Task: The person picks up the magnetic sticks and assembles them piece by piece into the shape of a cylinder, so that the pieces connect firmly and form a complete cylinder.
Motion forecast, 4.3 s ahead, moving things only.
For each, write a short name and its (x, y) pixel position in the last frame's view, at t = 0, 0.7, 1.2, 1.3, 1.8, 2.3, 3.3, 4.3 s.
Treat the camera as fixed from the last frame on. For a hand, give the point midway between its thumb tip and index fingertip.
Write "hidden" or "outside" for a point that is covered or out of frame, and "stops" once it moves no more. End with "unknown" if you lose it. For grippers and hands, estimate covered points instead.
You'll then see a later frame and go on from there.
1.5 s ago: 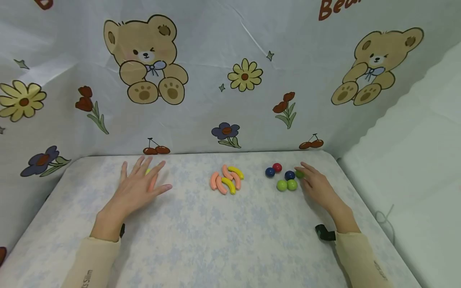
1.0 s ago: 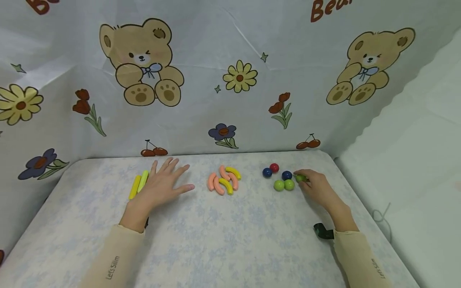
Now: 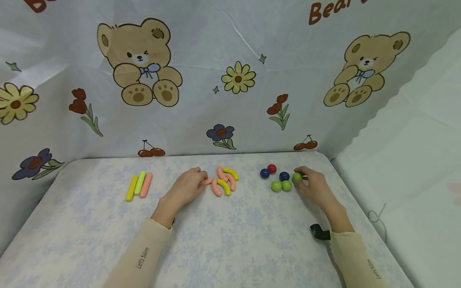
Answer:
green magnetic ball: (297, 178) (275, 181) (252, 197) (249, 200) (240, 206) (237, 209) (218, 212) (213, 212)
pink curved magnetic stick: (207, 182) (199, 186) (203, 195) (205, 198) (220, 209) (222, 211) (202, 213) (196, 215)
left hand: (210, 184) (202, 189) (206, 199) (209, 201) (225, 212) (229, 213) (206, 215) (207, 214)
right hand: (299, 176) (276, 182) (252, 198) (248, 202) (239, 209) (237, 212) (237, 182) (239, 183)

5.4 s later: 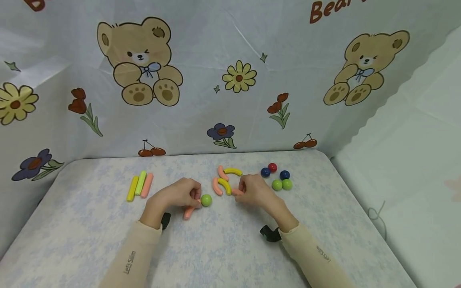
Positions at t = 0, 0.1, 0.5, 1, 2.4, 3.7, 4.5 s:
green magnetic ball: (206, 200) (207, 200) (212, 201) (210, 201) (190, 196) (187, 201) (192, 209)
green magnetic ball: (287, 184) (287, 184) (287, 184) (287, 184) (287, 184) (266, 183) (222, 204)
pink curved magnetic stick: (191, 208) (191, 208) (196, 210) (194, 212) (178, 211) (178, 215) (188, 225)
pink curved magnetic stick: (237, 191) (235, 195) (226, 202) (222, 205) (206, 197) (204, 197) (208, 199)
left hand: (200, 205) (201, 205) (206, 206) (212, 205) (195, 199) (196, 199) (205, 204)
right hand: (242, 197) (239, 199) (230, 206) (225, 209) (292, 183) (269, 184) (223, 205)

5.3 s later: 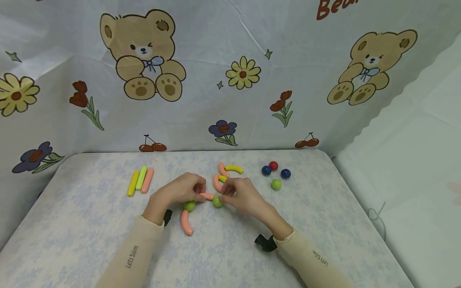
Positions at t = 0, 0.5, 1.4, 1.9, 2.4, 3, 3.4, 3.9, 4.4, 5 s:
green magnetic ball: (189, 206) (180, 207) (175, 207) (175, 206) (175, 206) (177, 206) (177, 206) (182, 208) (184, 209) (185, 207)
green magnetic ball: (218, 202) (207, 196) (201, 191) (201, 192) (202, 192) (202, 190) (202, 190) (206, 192) (208, 193) (213, 196)
pink curved magnetic stick: (205, 196) (193, 194) (187, 192) (187, 192) (187, 192) (188, 191) (189, 191) (192, 193) (195, 194) (200, 195)
pink curved magnetic stick: (216, 183) (215, 182) (214, 192) (217, 194) (216, 197) (215, 198) (214, 197) (217, 202) (218, 205) (219, 213)
left hand: (206, 199) (194, 198) (188, 195) (188, 196) (188, 196) (190, 196) (190, 196) (193, 197) (198, 196) (203, 198)
right hand: (223, 198) (221, 191) (217, 194) (224, 198) (219, 199) (219, 196) (219, 196) (217, 201) (220, 205) (214, 195)

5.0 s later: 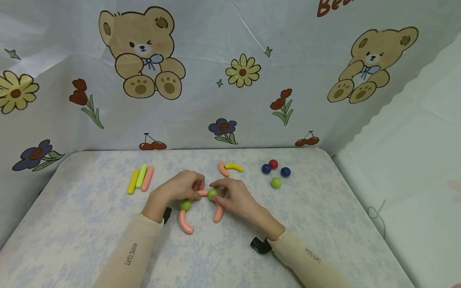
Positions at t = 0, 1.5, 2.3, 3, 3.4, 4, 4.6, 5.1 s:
green magnetic ball: (212, 194) (213, 193) (198, 180) (193, 181) (193, 181) (198, 182) (201, 183) (205, 185)
green magnetic ball: (276, 182) (276, 182) (273, 183) (270, 184) (252, 190) (218, 199) (219, 205) (220, 206)
pink curved magnetic stick: (184, 223) (190, 220) (194, 211) (195, 212) (199, 211) (205, 212) (205, 215) (205, 216)
pink curved magnetic stick: (200, 193) (200, 190) (185, 186) (181, 189) (182, 190) (187, 193) (189, 193) (192, 193)
pink curved magnetic stick: (219, 211) (218, 210) (210, 188) (207, 188) (208, 186) (211, 184) (214, 189) (216, 190)
left hand: (203, 196) (202, 194) (189, 188) (185, 190) (189, 189) (193, 190) (197, 190) (201, 191)
right hand: (214, 193) (215, 194) (254, 173) (273, 185) (253, 192) (219, 201) (218, 196) (220, 209)

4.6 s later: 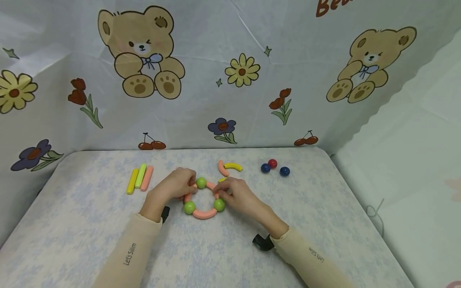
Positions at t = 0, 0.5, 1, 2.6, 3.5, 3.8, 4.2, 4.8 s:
green magnetic ball: (189, 207) (189, 207) (189, 208) (192, 199) (192, 199) (190, 201) (189, 201) (183, 199)
green magnetic ball: (201, 182) (204, 184) (207, 186) (203, 176) (202, 176) (201, 178) (202, 179) (211, 190)
green magnetic ball: (219, 205) (219, 206) (219, 211) (220, 193) (219, 194) (219, 195) (218, 197) (205, 216)
pink curved magnetic stick: (205, 214) (205, 215) (204, 218) (205, 205) (205, 205) (203, 207) (202, 208) (188, 214)
pink curved magnetic stick: (213, 188) (216, 190) (220, 197) (215, 181) (215, 182) (214, 183) (215, 184) (215, 205)
yellow straight magnetic stick: (133, 181) (133, 181) (133, 181) (132, 182) (131, 163) (180, 163) (202, 165) (211, 177)
left hand: (196, 190) (200, 190) (202, 191) (141, 170) (134, 160) (180, 159) (204, 167) (214, 187)
right hand: (218, 195) (219, 209) (217, 205) (214, 191) (213, 192) (213, 193) (212, 193) (216, 189)

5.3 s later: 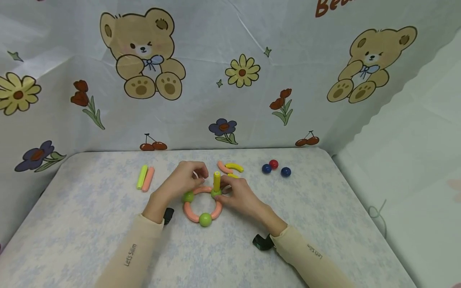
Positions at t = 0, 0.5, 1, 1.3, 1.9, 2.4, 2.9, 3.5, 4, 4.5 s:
green magnetic ball: (188, 196) (191, 189) (193, 185) (193, 185) (194, 185) (194, 186) (196, 178) (209, 187) (218, 192) (219, 191)
green magnetic ball: (216, 194) (218, 191) (220, 189) (220, 190) (220, 191) (220, 190) (216, 195) (217, 213) (223, 222) (214, 220)
green magnetic ball: (205, 219) (202, 213) (202, 210) (201, 210) (202, 210) (201, 210) (188, 204) (188, 207) (195, 210) (192, 200)
pink curved magnetic stick: (189, 214) (189, 205) (190, 200) (190, 200) (190, 200) (190, 201) (185, 190) (193, 194) (203, 198) (206, 190)
pink curved magnetic stick: (202, 190) (206, 185) (207, 182) (207, 182) (207, 182) (207, 183) (207, 181) (217, 193) (220, 201) (224, 209)
pink curved magnetic stick: (218, 210) (216, 207) (216, 205) (216, 205) (216, 205) (216, 205) (204, 207) (200, 218) (206, 223) (198, 216)
yellow straight magnetic stick: (217, 182) (220, 179) (221, 177) (221, 178) (221, 178) (221, 177) (218, 183) (219, 202) (226, 211) (216, 209)
light green straight magnetic stick: (142, 177) (142, 177) (141, 177) (136, 169) (186, 169) (193, 174) (195, 167) (210, 176) (221, 182) (222, 181)
left hand: (208, 180) (148, 165) (142, 178) (140, 171) (189, 169) (197, 185) (196, 180) (208, 187) (216, 193) (210, 189)

